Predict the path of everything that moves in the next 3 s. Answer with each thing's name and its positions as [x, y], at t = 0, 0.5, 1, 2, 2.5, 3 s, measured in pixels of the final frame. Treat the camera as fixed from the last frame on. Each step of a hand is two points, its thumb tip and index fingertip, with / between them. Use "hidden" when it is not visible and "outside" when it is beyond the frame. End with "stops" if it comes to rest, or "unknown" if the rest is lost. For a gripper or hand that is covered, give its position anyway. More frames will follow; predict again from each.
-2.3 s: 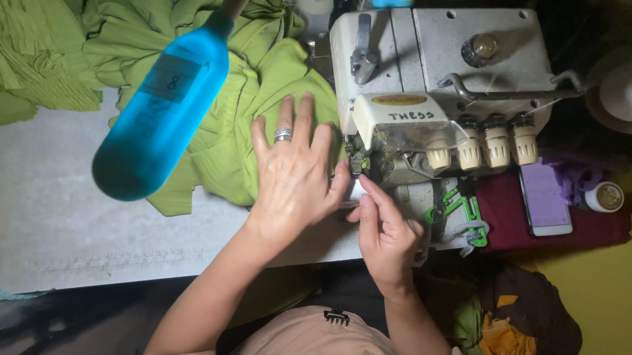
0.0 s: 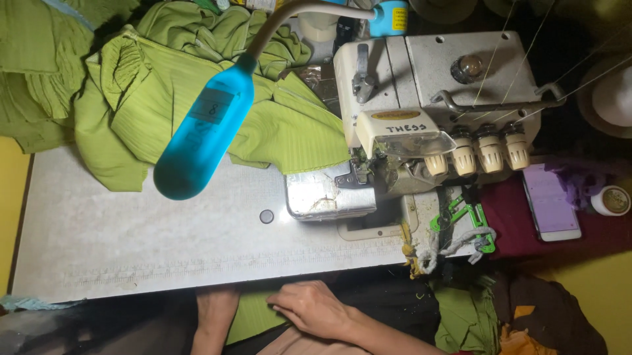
small green fabric piece: [255, 314] [254, 316] [280, 312] [375, 218] [364, 224] [347, 215]
right hand: [274, 306]/[270, 301] [267, 306]/[265, 291] [321, 337]/[330, 322] [385, 217]/[380, 203] [384, 215]/[368, 206] [344, 230]/[354, 219]

